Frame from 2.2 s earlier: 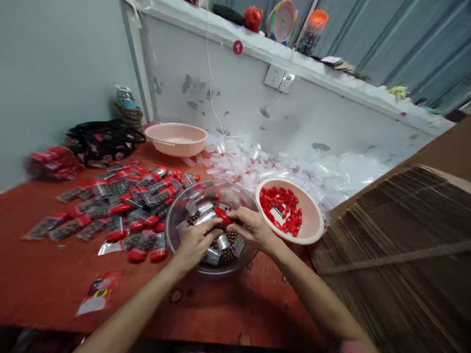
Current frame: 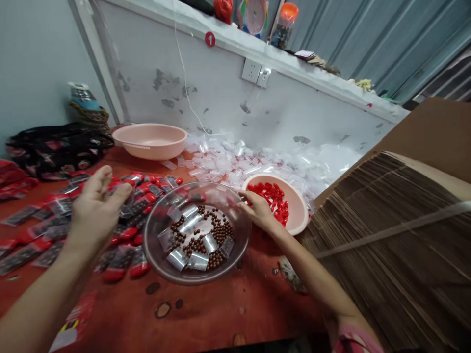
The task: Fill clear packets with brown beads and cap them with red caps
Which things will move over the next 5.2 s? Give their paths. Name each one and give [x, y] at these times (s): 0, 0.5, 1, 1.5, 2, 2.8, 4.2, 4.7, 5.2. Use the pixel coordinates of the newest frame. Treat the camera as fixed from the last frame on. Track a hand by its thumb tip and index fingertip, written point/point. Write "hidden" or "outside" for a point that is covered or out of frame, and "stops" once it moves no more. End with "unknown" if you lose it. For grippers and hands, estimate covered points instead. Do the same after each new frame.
clear bead packet: [190, 224] [185, 225] [189, 226] [216, 220] [201, 226] [173, 236] [165, 231] [204, 220] [215, 232]
right hand: [236, 205]/[235, 194] [196, 221]/[193, 220] [199, 224]/[197, 220] [219, 220]/[220, 220] unknown

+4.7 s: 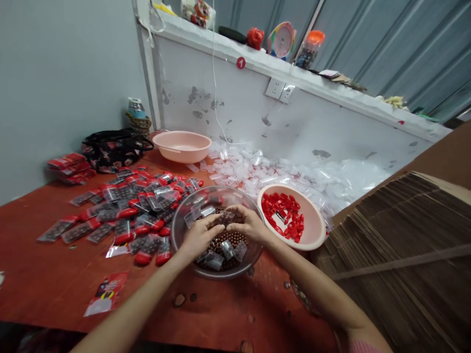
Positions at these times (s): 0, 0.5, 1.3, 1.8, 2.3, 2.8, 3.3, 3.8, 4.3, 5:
clear bead packet: [227, 219] [230, 232] [224, 224] [222, 227] [222, 231] [215, 221] [222, 229] [219, 221] hidden hidden
red cap: hidden hidden hidden [245, 211] [232, 226] [224, 211] [231, 223] [227, 214] hidden hidden
clear bead packet: [227, 250] [227, 250] [227, 250] [227, 250] [227, 250] [227, 250] [227, 250] [227, 250] [229, 247] [214, 222]
left hand: [224, 226]/[229, 215] [230, 235]/[232, 226] [227, 226]/[228, 219] [229, 229]/[232, 222] [224, 234]/[232, 225] [220, 220]/[224, 212] [225, 230]/[232, 220] [219, 222]/[221, 212] [181, 198]/[182, 186] [213, 224]/[214, 213]
right hand: [228, 229]/[226, 211] [236, 239]/[233, 231] [280, 209]/[274, 209] [250, 216]/[245, 209] [233, 232]/[237, 231] [238, 223]/[235, 207] [233, 221]/[222, 223] [237, 212]/[225, 215] [230, 240]/[231, 233] [216, 214]/[214, 219]

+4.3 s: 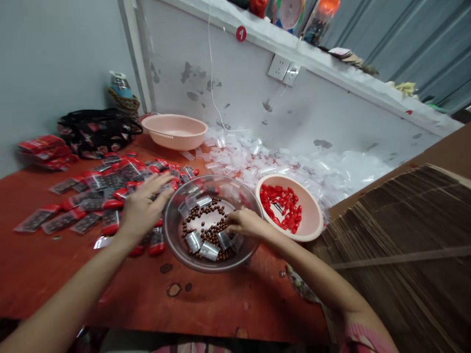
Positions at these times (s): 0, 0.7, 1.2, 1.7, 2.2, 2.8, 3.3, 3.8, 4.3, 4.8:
clear bead packet: [225, 238] [209, 214] [210, 216] [201, 218] [201, 224] [226, 214] [219, 214] [221, 219] [214, 214] [221, 220]
left hand: [172, 188]/[172, 175] [207, 217]/[209, 205] [208, 215]/[208, 210] [192, 212]/[195, 206] [189, 212]/[194, 206] [227, 223]/[231, 217] [224, 221]/[225, 212] [226, 221]/[226, 216] [216, 207]/[221, 208] [227, 224]/[229, 215]
right hand: [226, 232]/[227, 225] [211, 206]/[210, 211] [217, 218]/[210, 211] unknown

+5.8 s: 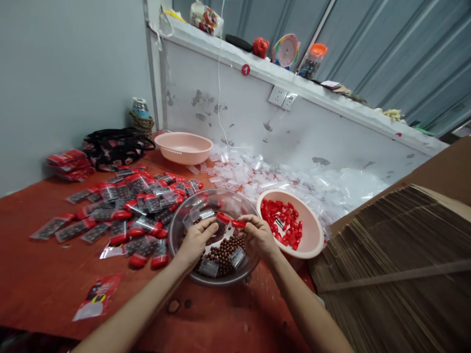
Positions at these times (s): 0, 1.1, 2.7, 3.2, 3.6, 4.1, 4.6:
clear bead packet: [215, 227] [194, 203] hidden hidden hidden hidden hidden
red cap: [227, 219] [204, 193] hidden hidden hidden hidden hidden
clear bead packet: [237, 258] [237, 257] [214, 232] [207, 244] [216, 232] [227, 230] [218, 226]
left hand: [221, 224]/[225, 219] [196, 200]/[197, 191] [201, 231]/[207, 223] [199, 231]/[206, 224] [208, 232]/[213, 219] [230, 237]/[233, 227] [228, 228]/[224, 222]
right hand: [244, 224]/[240, 218] [235, 258]/[227, 248] [226, 229]/[224, 230] [210, 263]/[201, 258] [219, 247]/[213, 229] [236, 238]/[232, 227] [269, 223]/[266, 221]

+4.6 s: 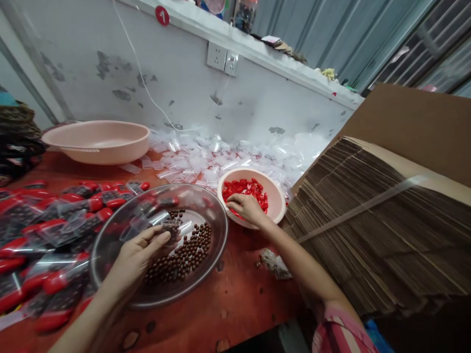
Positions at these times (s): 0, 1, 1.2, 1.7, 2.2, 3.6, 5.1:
clear bead packet: [170, 231] [166, 231] [162, 237] [166, 236] [161, 238] [160, 239] hidden
red cap: hidden [211, 208] [184, 231] [181, 228] [174, 232] [172, 231] hidden
left hand: [172, 234]/[171, 226] [165, 236]/[174, 227] stops
right hand: [228, 208]/[226, 206] [225, 213]/[220, 207] [196, 238]/[192, 229] [186, 241]/[173, 233] [181, 232]/[173, 229] [182, 238]/[173, 226] [183, 226]/[175, 224]

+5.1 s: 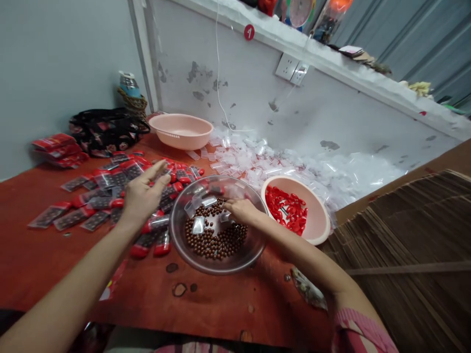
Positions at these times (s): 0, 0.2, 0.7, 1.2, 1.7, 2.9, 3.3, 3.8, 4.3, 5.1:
right hand: [230, 213]/[224, 210] [227, 217]/[222, 213] [222, 207]/[220, 208] [228, 235]/[215, 213] [236, 211]/[239, 211] [230, 226]/[231, 213] [235, 228]/[232, 222] [271, 205]/[267, 201] [292, 200]/[290, 199] [232, 226]/[231, 219]

